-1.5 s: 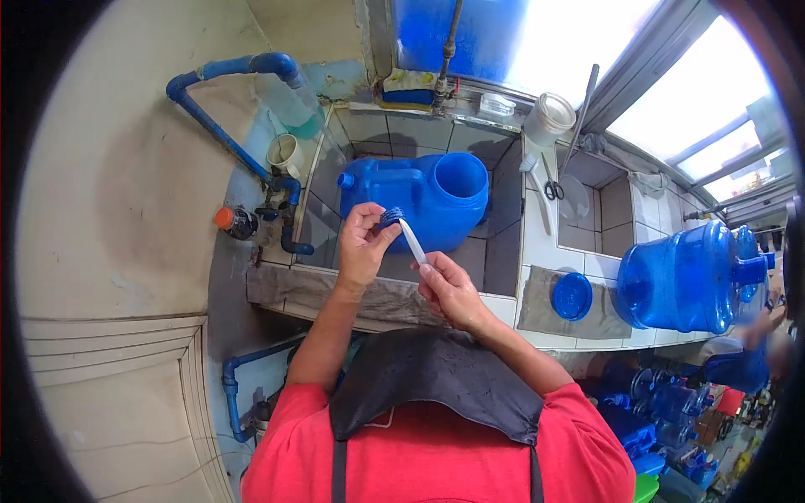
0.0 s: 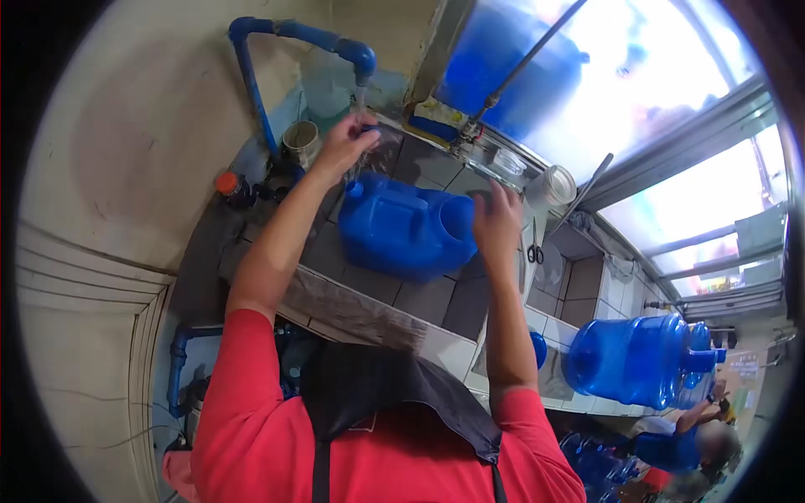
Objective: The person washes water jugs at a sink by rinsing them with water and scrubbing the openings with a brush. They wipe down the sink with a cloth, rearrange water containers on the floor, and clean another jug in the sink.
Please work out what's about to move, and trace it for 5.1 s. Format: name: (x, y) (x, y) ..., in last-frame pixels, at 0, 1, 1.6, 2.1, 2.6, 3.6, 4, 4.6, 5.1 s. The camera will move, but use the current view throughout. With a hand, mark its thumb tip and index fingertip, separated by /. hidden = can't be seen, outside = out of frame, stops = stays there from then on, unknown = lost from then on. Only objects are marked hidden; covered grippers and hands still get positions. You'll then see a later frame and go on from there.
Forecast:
blue rectangular water jug: (405, 229) (405, 229) (405, 229) (405, 229) (405, 229) (377, 215) (384, 217) (401, 224) (452, 195)
small blue spout cap: (367, 128) (373, 150) (373, 150) (371, 150) (372, 147) hidden hidden (403, 159) (564, 216)
left hand: (375, 132)/(373, 122) (363, 139)/(362, 137) (365, 123)/(368, 124) (332, 132)/(336, 128) (374, 162)/(379, 137) (356, 144)/(345, 143) (363, 155)/(358, 155) (382, 157)/(390, 149) (344, 166)/(361, 168)
right hand: (477, 201)/(492, 182) (367, 162)/(377, 157) (362, 171)/(373, 160) (365, 160)/(369, 156) (380, 148)/(376, 162) (376, 181)/(389, 191) (379, 182)/(392, 192) (427, 192)/(429, 207) (559, 252)/(532, 245)

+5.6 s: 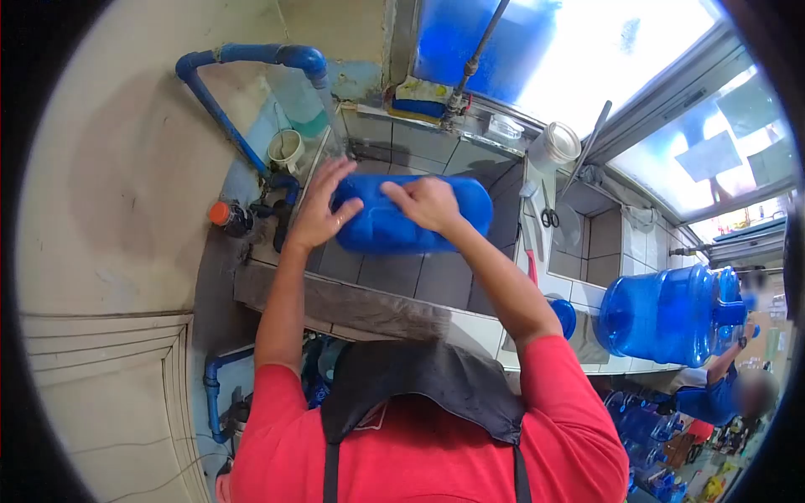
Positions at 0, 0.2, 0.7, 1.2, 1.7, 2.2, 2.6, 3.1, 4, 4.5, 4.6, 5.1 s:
blue rectangular water jug: (405, 219) (377, 215) (367, 220) (369, 217) (369, 216) (370, 218) (373, 223) (369, 216) (367, 215) (362, 207) (368, 212) (434, 206)
small blue spout cap: (486, 211) (449, 226) (363, 263) (371, 261) (377, 262) (382, 260) (382, 261) (379, 261) (376, 262) (335, 250) (335, 252) hidden
white scrub brush: (532, 211) (532, 211) (532, 211) (530, 204) (399, 148) (360, 146) (327, 146) (348, 148) (402, 165) (538, 206) (536, 221) (536, 221)
left hand: (360, 200)/(352, 167) (362, 227)/(345, 218) (374, 160)/(358, 125) (378, 157)/(349, 125) (371, 191)/(312, 175) (373, 190)/(313, 176) (373, 189)/(315, 177) (372, 189)/(314, 180) (371, 190)/(315, 177) (360, 165)/(342, 136) (376, 151)/(358, 129) (427, 174)/(408, 180)
right hand: (388, 189)/(408, 205) (321, 180)/(341, 189) (380, 148)/(381, 144) (540, 221)/(544, 218) (414, 171)/(409, 164) (359, 136)/(362, 135) (330, 142)/(330, 141) (355, 150)/(357, 145) (417, 178)/(416, 177) (538, 224)/(541, 222) (538, 228)/(543, 225) (489, 221)/(458, 232)

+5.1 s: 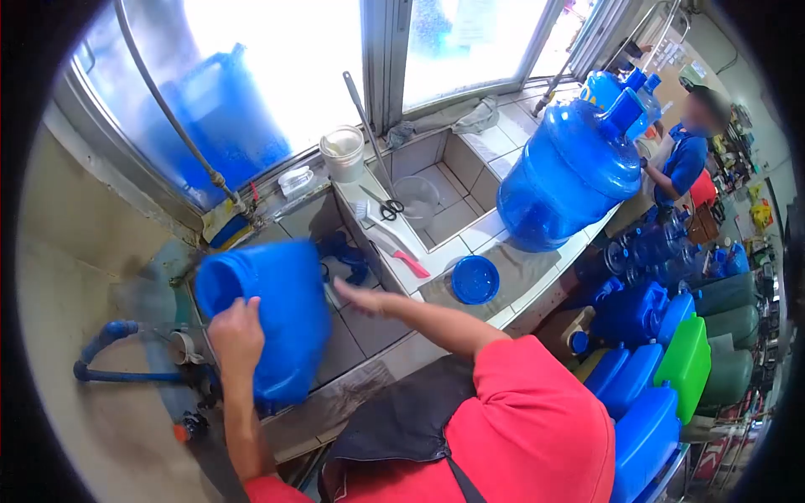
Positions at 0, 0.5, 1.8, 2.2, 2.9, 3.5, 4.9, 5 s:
blue rectangular water jug: (274, 317) (277, 311) (245, 273) (256, 280) (394, 211) (514, 202) (561, 178) (561, 178)
small blue spout cap: hidden hidden (238, 405) (255, 413) (347, 353) (529, 274) (650, 190) (650, 190)
round translucent blue water bottle: (569, 170) (569, 170) (569, 170) (569, 170) (560, 177) (584, 146) (613, 114) (613, 114)
large round blue lid: (474, 279) (474, 279) (474, 279) (474, 279) (474, 279) (474, 279) (483, 113) (536, 70)
left hand: (245, 305)/(242, 320) (210, 354)/(211, 350) (235, 319)/(242, 304) (241, 315)/(251, 296) (227, 209)/(246, 196) (493, 97)/(475, 98) (486, 105)/(472, 86) (537, 80)/(525, 54)
right hand: (334, 274)/(330, 297) (346, 227)/(337, 237) (171, 261)/(210, 176) (297, 220)/(293, 181) (578, 182)/(639, 161) (604, 151)/(637, 127) (537, 345)/(540, 346) (533, 355)/(536, 356)

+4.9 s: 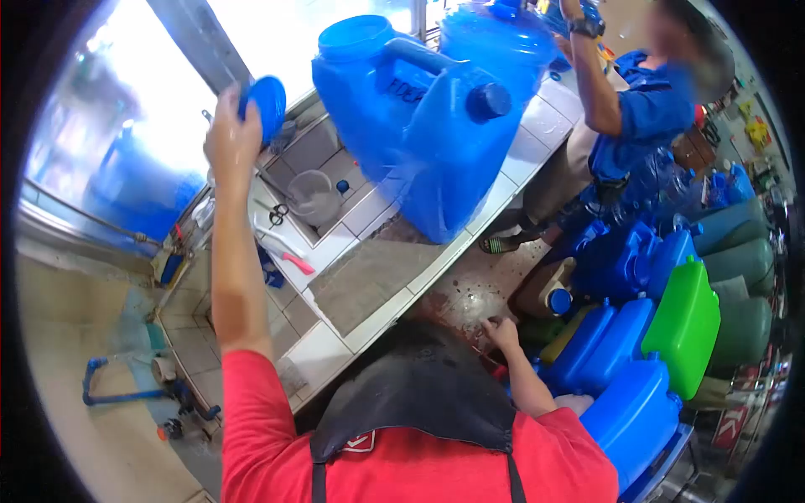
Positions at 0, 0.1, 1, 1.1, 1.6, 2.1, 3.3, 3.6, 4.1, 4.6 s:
large round blue lid: (263, 111) (285, 40) (342, 37) stops
bunch of blue plastic seal scraps: (269, 268) (269, 268) (269, 268) (269, 268) (272, 278) (273, 274) (293, 283) (297, 305) (298, 277) (285, 319)
left hand: (258, 103)/(246, 92) (285, 50)/(270, 32) (214, 227)/(193, 219) (224, 272)/(203, 263) (268, 326)/(245, 299) (258, 289)/(255, 291) (289, 292)/(287, 279) (284, 304)/(282, 285) (289, 283)/(281, 263) (274, 327)/(271, 323)
right hand: (479, 320)/(488, 320) (478, 332)/(487, 331) (407, 270)/(423, 246) (397, 261)/(418, 239) (389, 255)/(409, 237) stops

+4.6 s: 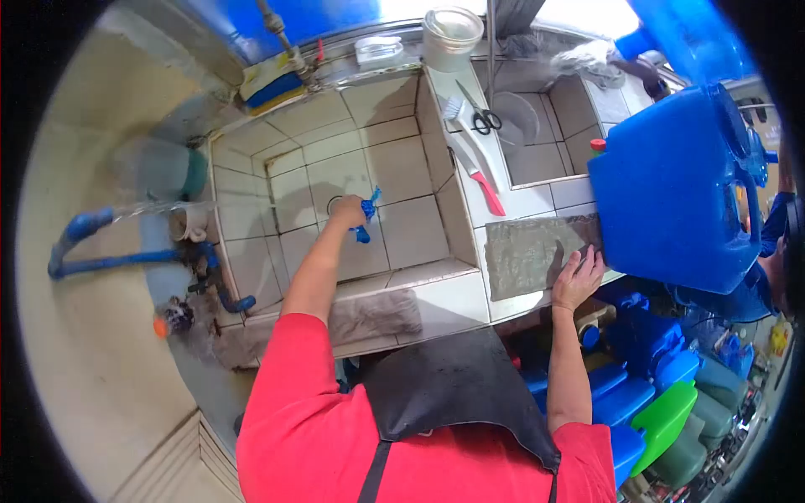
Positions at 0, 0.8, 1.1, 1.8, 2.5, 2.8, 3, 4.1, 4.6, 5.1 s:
bunch of blue plastic seal scraps: (366, 214) (364, 227) (305, 211) (363, 416) hidden hidden hidden hidden hidden hidden
left hand: (364, 223)/(361, 216) (355, 228)/(359, 220) (304, 219)/(301, 206) (364, 422)/(349, 420) (403, 429)/(379, 439) (399, 413)/(388, 417) (389, 402)/(376, 402) (298, 319)/(289, 304) (335, 383)/(323, 381) (381, 415)/(394, 417)

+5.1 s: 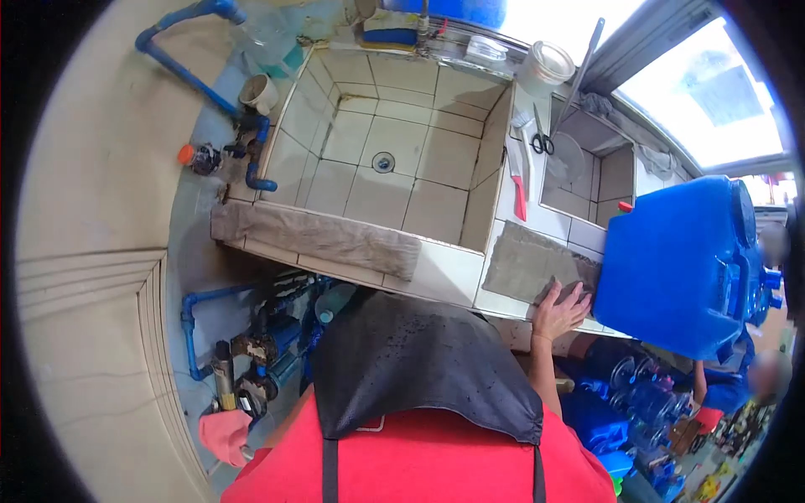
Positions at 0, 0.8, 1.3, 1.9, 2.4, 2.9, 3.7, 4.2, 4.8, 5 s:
right hand: (557, 284)/(581, 282) (581, 411)/(559, 343) unknown

